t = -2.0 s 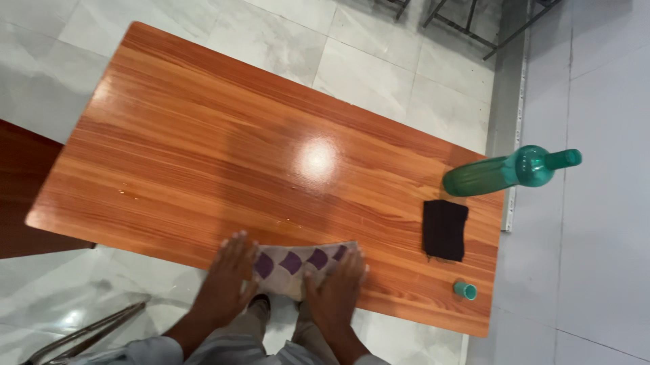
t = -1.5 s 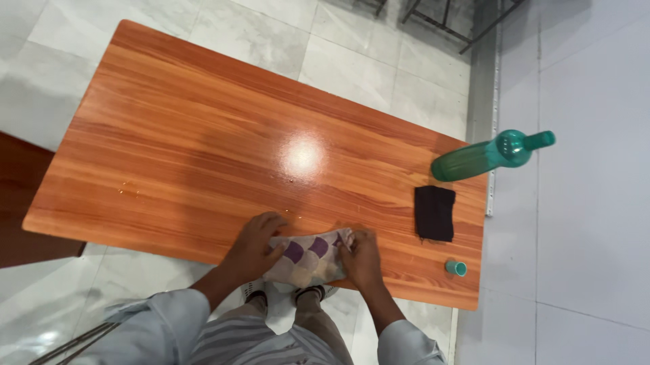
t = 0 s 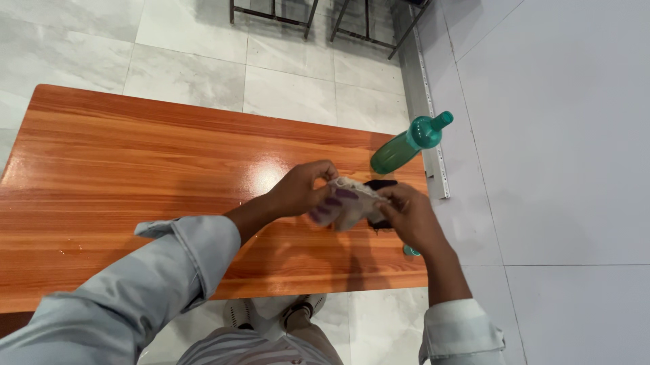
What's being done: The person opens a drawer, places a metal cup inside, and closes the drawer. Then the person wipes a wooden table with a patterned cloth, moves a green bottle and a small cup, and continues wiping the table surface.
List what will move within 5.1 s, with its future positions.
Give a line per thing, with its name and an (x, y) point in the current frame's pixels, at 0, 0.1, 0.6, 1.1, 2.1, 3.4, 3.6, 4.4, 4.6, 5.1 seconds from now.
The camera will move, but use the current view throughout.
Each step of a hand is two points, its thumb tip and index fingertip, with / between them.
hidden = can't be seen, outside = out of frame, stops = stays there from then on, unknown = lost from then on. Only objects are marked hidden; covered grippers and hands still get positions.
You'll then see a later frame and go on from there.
grey and purple patterned cloth: (346, 203) (356, 192) (315, 240) (314, 238) (324, 228) (288, 252) (275, 260) (224, 227) (247, 234) (200, 241)
left hand: (336, 189)/(334, 183) (335, 186)/(335, 178) (288, 262)/(292, 255) (296, 231)/(292, 210) (242, 257)/(238, 258) (185, 238)/(171, 210) (185, 239)/(172, 211) (185, 245)/(173, 216) (186, 246)/(174, 218) (183, 248)/(168, 219)
right hand: (377, 204)/(377, 196) (384, 202)/(383, 190) (325, 273)/(327, 269) (337, 224)/(342, 212) (322, 240)/(325, 233) (282, 261)/(292, 238) (267, 274)/(278, 248) (217, 243)/(216, 216) (240, 249)/(241, 222) (193, 256)/(191, 228)

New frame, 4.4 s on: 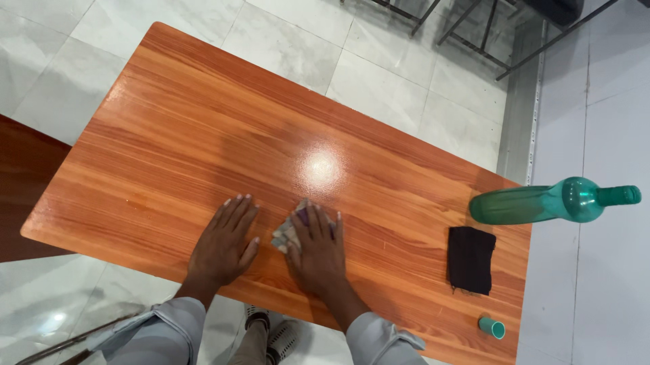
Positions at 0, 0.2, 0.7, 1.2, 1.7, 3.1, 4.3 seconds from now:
grey and purple patterned cloth: (301, 230) (322, 246) (275, 238) (288, 280) (338, 239) (304, 118) (389, 149)
left hand: (258, 237)/(256, 202) (258, 237)/(256, 204) (256, 240)/(251, 204) (255, 241)/(250, 202) (256, 238)/(252, 203) (276, 133)/(275, 111) (271, 126)/(272, 108)
right hand: (289, 245)/(296, 214) (310, 261)/(319, 230) (264, 252)/(269, 221) (268, 299)/(278, 268) (322, 250)/(337, 224) (294, 115)/(307, 96) (386, 148)/(408, 136)

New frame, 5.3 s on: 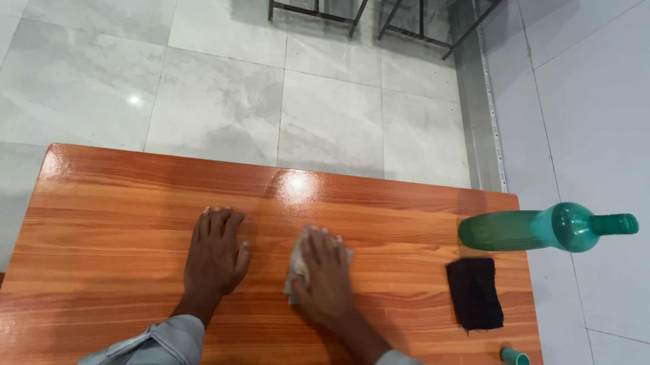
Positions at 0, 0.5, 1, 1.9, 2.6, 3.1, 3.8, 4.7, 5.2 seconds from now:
grey and purple patterned cloth: (310, 265) (293, 197) (296, 263) (294, 263) (367, 227) (293, 276) (350, 284) (348, 193) (375, 218)
right hand: (293, 272)/(307, 232) (279, 186)/(289, 159) (282, 263)/(298, 228) (281, 264)/(290, 229) (356, 226)/(379, 200) (279, 276)/(292, 239) (342, 283)/(366, 256) (341, 185)/(360, 160) (364, 212)/(388, 191)

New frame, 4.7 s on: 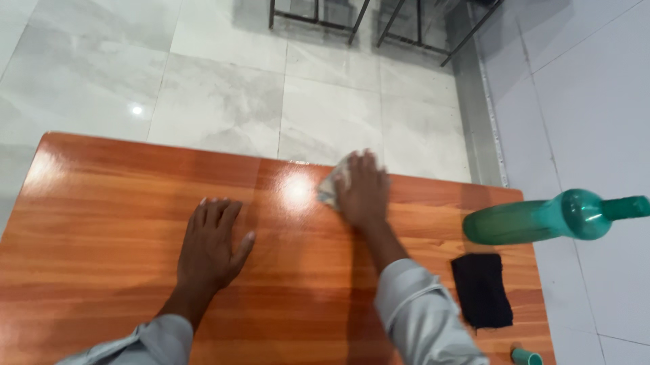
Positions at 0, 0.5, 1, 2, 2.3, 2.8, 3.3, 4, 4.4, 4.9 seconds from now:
grey and purple patterned cloth: (345, 184) (372, 208) outside (348, 272) (283, 353) (360, 344) (296, 283) (324, 337) (292, 213) (298, 314)
left hand: (251, 233)/(238, 203) (253, 231)/(238, 201) (252, 236)/(239, 219) (235, 351)/(219, 319) (231, 354)/(218, 327) (227, 350)/(215, 324) (224, 349)/(221, 324) (226, 348)/(222, 320) (228, 349)/(223, 321) (231, 348)/(224, 319)
right hand: (338, 175)/(356, 151) (361, 202)/(385, 181) outside/(259, 326) (337, 266)/(363, 240) (265, 359)/(282, 311) (348, 350)/(365, 308) (282, 286)/(302, 250) (311, 343)/(323, 299) (279, 213)/(296, 180) (294, 321)/(285, 282)

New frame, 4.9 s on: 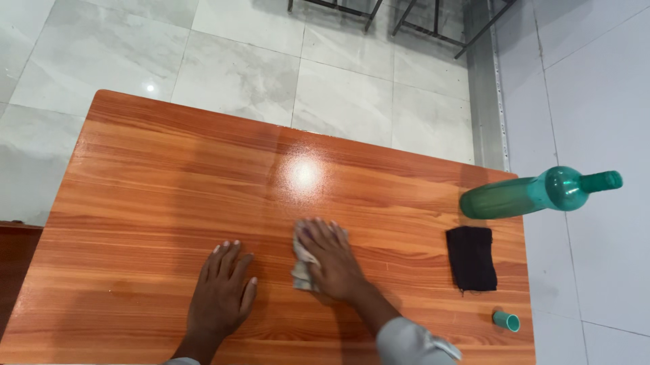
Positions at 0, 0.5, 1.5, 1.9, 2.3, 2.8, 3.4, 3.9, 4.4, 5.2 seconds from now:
grey and purple patterned cloth: (314, 257) (347, 161) (364, 166) (301, 217) (382, 215) (313, 181) (415, 175) (309, 232) (360, 226) (320, 303)
left hand: (254, 278)/(248, 254) (261, 275)/(252, 250) (264, 282)/(252, 255) (260, 288)/(250, 258) (261, 284)/(250, 254) (259, 287)/(248, 257) (260, 288)/(249, 258) (258, 290)/(246, 258) (254, 289)/(242, 257) (203, 302)/(205, 264)
right hand: (310, 261)/(303, 228) (328, 160)/(353, 130) (353, 157)/(381, 140) (295, 222)/(301, 191) (376, 209)/(403, 189) (304, 181)/(317, 156) (409, 167)/(432, 155) (302, 232)/(311, 202) (351, 221)/(370, 196) (314, 303)/(327, 266)

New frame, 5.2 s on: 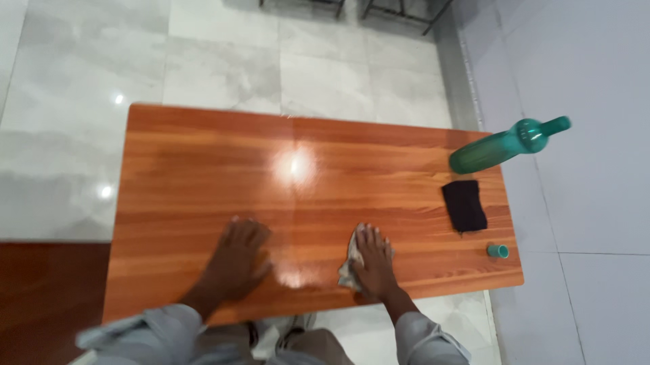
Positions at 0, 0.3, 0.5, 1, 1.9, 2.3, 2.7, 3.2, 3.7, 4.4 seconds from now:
grey and purple patterned cloth: (359, 260) (359, 252) (335, 270) (251, 288) (263, 295) stops
small green cup: (498, 250) (498, 250) (498, 250) (498, 250) (498, 250) (498, 250) (498, 250) (517, 252) (430, 216) (254, 150)
left hand: (272, 263)/(267, 233) (143, 276)/(117, 250) (99, 286)/(84, 277) (107, 281)/(122, 280) (135, 266)/(111, 262) (162, 221)/(140, 208) (273, 231)/(261, 216) (333, 244)/(326, 230) (286, 252)/(274, 239) (156, 276)/(144, 270)
right hand: (353, 261)/(361, 229) (355, 256)/(367, 228) (326, 274)/(339, 246) (233, 312)/(237, 277) (285, 283)/(306, 249) (395, 271)/(428, 262) (463, 255)/(488, 255) (484, 250)/(494, 246) (400, 219)/(407, 198) (258, 158)/(256, 133)

